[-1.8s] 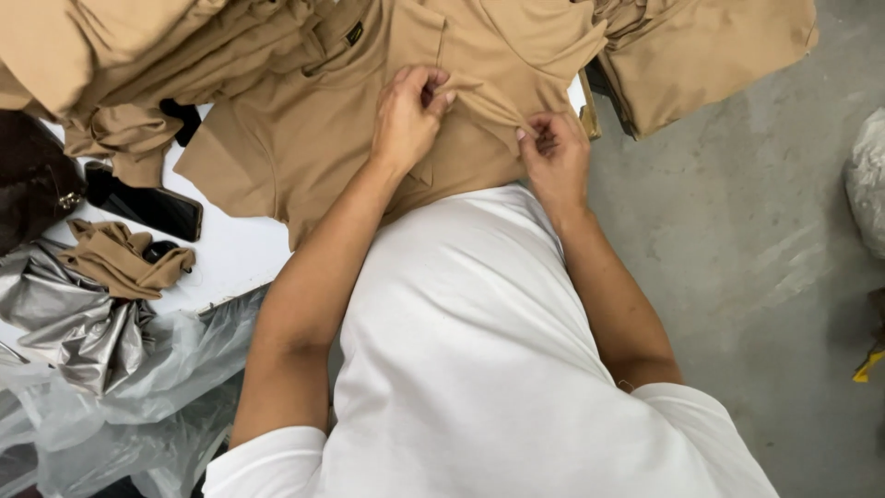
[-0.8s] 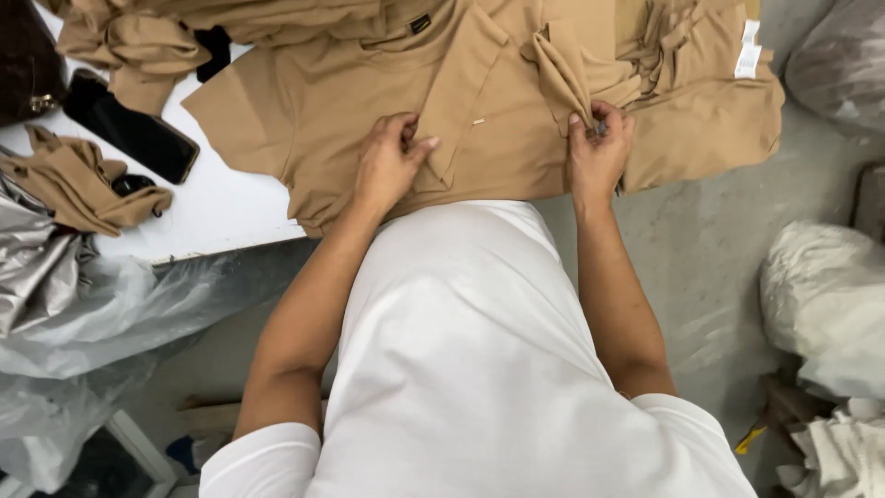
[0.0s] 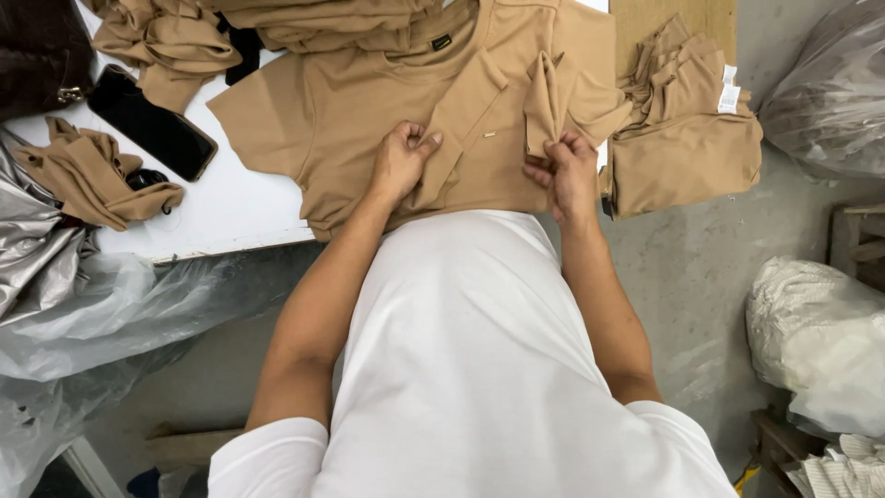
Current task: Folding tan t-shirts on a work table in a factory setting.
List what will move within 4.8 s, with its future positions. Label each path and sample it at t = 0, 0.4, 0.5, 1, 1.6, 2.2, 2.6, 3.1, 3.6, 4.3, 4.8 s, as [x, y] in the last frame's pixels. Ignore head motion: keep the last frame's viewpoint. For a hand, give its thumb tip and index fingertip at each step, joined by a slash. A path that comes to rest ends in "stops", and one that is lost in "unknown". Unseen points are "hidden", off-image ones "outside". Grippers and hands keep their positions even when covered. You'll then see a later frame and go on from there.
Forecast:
tan t-shirt: [422, 118] [422, 118] [422, 118] [422, 118] [422, 118] [422, 118] [422, 118] [434, 135] [459, 103] [462, 104] [460, 116]
bunch of tan fabric strips: [505, 118] [469, 135] [474, 128] [460, 122] [225, 172] [163, 209] [249, 205] [236, 217] stops
left hand: [437, 139]/[426, 136] [440, 146]/[426, 135] [438, 148]/[425, 136] [452, 149]/[430, 127] [272, 188]/[229, 154] [190, 213]/[152, 199] [256, 222]/[217, 211] [346, 205]/[335, 211] [202, 33]/[179, 20] [381, 192]/[375, 197] [469, 222]/[471, 213]
right hand: [546, 142]/[550, 139] [477, 175]/[484, 173] [464, 178]/[472, 174] [457, 170]/[466, 167] [433, 177]/[434, 128] [443, 168]/[451, 112] [452, 170]/[456, 117] [590, 159]/[596, 165] outside [449, 192]/[456, 192] [488, 157]/[488, 160]

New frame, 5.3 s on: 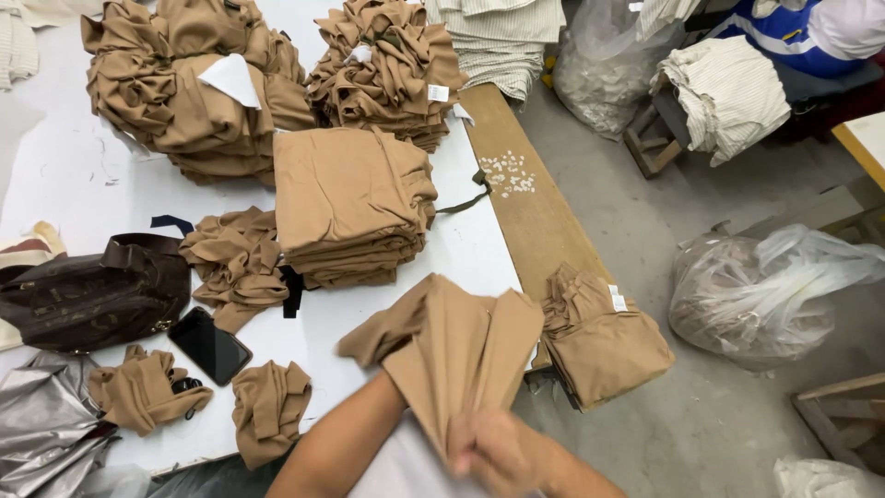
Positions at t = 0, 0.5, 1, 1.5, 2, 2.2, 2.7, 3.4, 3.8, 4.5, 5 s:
tan t-shirt: [456, 353] [466, 305] [408, 299] [457, 417] [460, 326] [436, 316] [407, 332] [413, 330] [413, 342] [394, 355] [438, 384]
left hand: [523, 350]/[529, 334] [430, 324]/[460, 311] [616, 440]/[722, 397] [289, 346]/[585, 404] [309, 298]/[311, 293] [409, 426]/[400, 418] [331, 271]/[328, 263] [353, 337]/[350, 345] [327, 328]/[344, 335] [260, 274]/[264, 274] [248, 304]/[245, 301]
right hand: [463, 458]/[464, 462] [424, 435]/[421, 440] [494, 391]/[492, 389] [666, 415]/[648, 404] [668, 357]/[642, 310] [410, 438]/[430, 383] [602, 318]/[600, 281] [481, 327]/[492, 341] [504, 349]/[485, 340] [549, 382]/[563, 370] [672, 409]/[671, 397]

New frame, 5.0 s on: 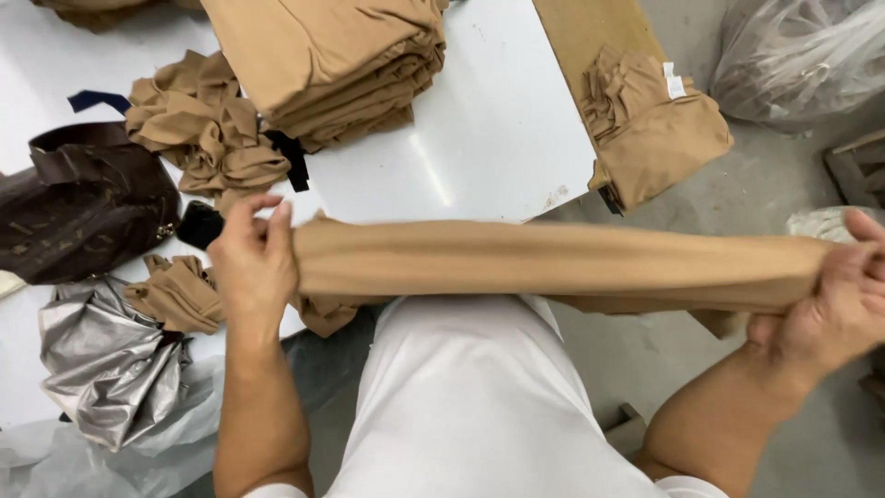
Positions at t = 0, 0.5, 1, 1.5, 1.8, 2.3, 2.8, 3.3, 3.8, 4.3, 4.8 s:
tan t-shirt: [553, 263] [516, 193] [484, 178] [469, 186] [464, 183] [465, 176] [461, 187] [467, 192] [458, 186] [458, 190] [469, 186]
left hand: [276, 206]/[268, 201] [239, 163]/[222, 164] [329, 261]/[315, 257] [389, 214]/[360, 189] [386, 208]/[357, 185] [386, 209]/[356, 187] [388, 210]/[359, 186] [387, 212]/[357, 186] [282, 213]/[283, 218] [314, 225]/[311, 234] [416, 244]/[407, 230]
right hand: [859, 242]/[852, 224] [864, 104]/[849, 100] [624, 194]/[637, 186] [634, 166]/[633, 168] [634, 160]/[617, 161] [557, 190]/[553, 175] [521, 199]/[526, 168] [643, 138]/[632, 139] [580, 150]/[589, 128] [548, 162]/[556, 134] [548, 162]/[556, 132]

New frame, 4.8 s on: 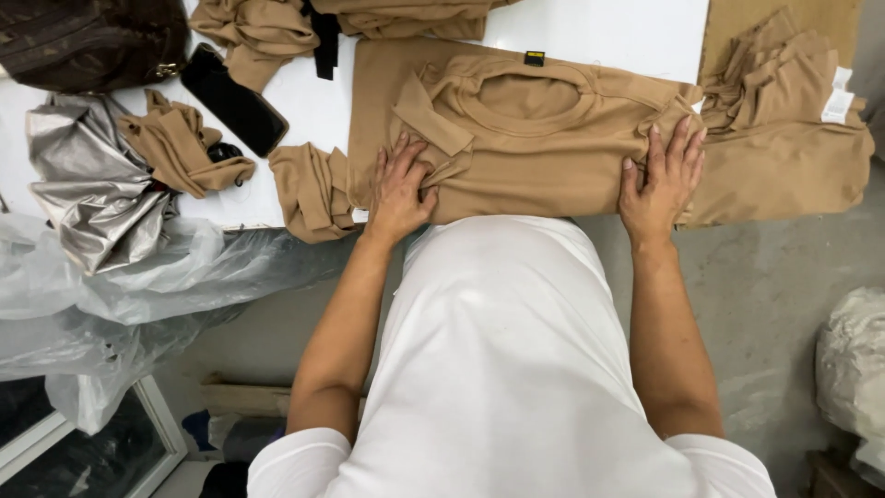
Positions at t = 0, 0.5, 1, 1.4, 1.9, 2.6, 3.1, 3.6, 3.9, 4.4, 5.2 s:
tan t-shirt: [519, 145] [518, 142] [512, 145] [504, 139] [501, 143] [501, 143] [501, 143] [501, 143] [503, 133] [514, 127] [505, 124]
left hand: [434, 189]/[429, 171] [383, 161]/[378, 155] [342, 149]/[326, 150] [347, 150]/[333, 139] [347, 154]/[334, 141] [340, 157]/[332, 140] [337, 152]/[327, 129] [337, 149]/[326, 126] [334, 142]/[321, 121] [393, 146]/[366, 120] [390, 157]/[381, 119]
right hand: [624, 153]/[652, 120] [624, 154]/[652, 121] [632, 152]/[653, 119] [638, 151]/[653, 118] [639, 122]/[651, 85] [648, 119]/[657, 81] [653, 122]/[670, 76] [654, 108]/[665, 57] [703, 104]/[734, 61] [679, 170]/[706, 147] [654, 147]/[672, 114]

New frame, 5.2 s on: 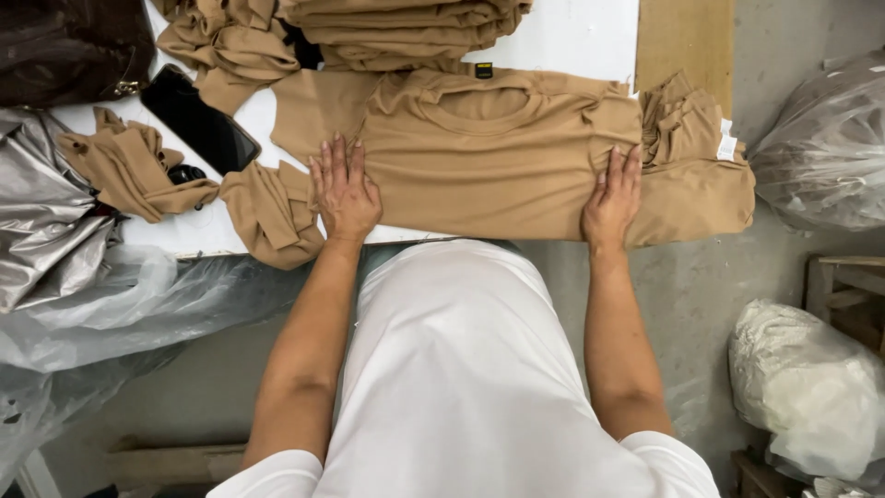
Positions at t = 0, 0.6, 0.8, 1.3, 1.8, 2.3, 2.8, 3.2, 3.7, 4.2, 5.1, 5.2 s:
tan t-shirt: [477, 156] [477, 156] [477, 156] [477, 156] [477, 156] [464, 144] [480, 146] [480, 150] stops
single tan fabric strip: hidden hidden hidden hidden hidden hidden hidden hidden hidden [274, 124] [261, 106] [282, 120]
left hand: [367, 177]/[360, 140] [366, 174]/[356, 135] [365, 175]/[354, 135] [367, 179]/[356, 136] [365, 177]/[356, 138] [291, 175]/[283, 160] [284, 132]/[278, 136] [272, 197]/[249, 201] [216, 204]/[215, 201] [276, 138]/[268, 134] [249, 108]/[247, 111] [281, 133]/[270, 132]
right hand: [603, 171]/[617, 143] [606, 158]/[628, 137] [605, 157]/[627, 139] [607, 159]/[638, 144] [607, 160]/[635, 144] [607, 162]/[636, 148] stops

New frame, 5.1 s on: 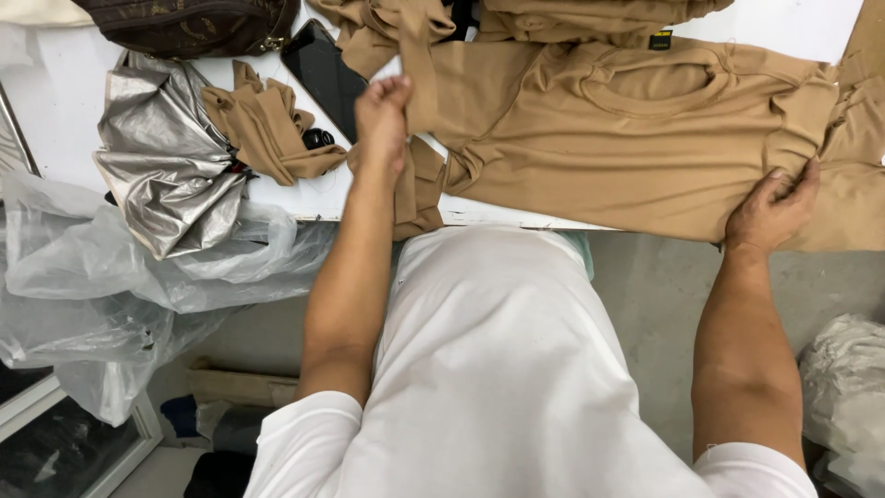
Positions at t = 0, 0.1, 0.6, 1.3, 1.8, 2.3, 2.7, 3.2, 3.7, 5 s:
tan t-shirt: [629, 138] [629, 138] [624, 136] [628, 134] [622, 138] [631, 136] [633, 140] [646, 136] [646, 142] [650, 142]
single tan fabric strip: [418, 76] [424, 89] [446, 88] [355, 79] [378, 100] [356, 111] [388, 86] [527, 112] [542, 133] [545, 143]
left hand: [406, 78]/[402, 80] [423, 104]/[409, 101] [484, 134]/[487, 120] [353, 84]/[343, 82] [371, 101]/[362, 96] [352, 116]/[342, 111] [388, 106]/[379, 96] [529, 154]/[534, 132] [543, 149]/[523, 132] [549, 162]/[547, 139]
right hand: [787, 169]/[820, 156] [788, 170]/[821, 157] [696, 167]/[702, 149] [413, 96]/[445, 90] [463, 99]/[459, 100] [413, 76]/[436, 66] [489, 105]/[504, 93] [559, 111]/[547, 114] [547, 139]/[549, 129] [601, 123]/[572, 127]

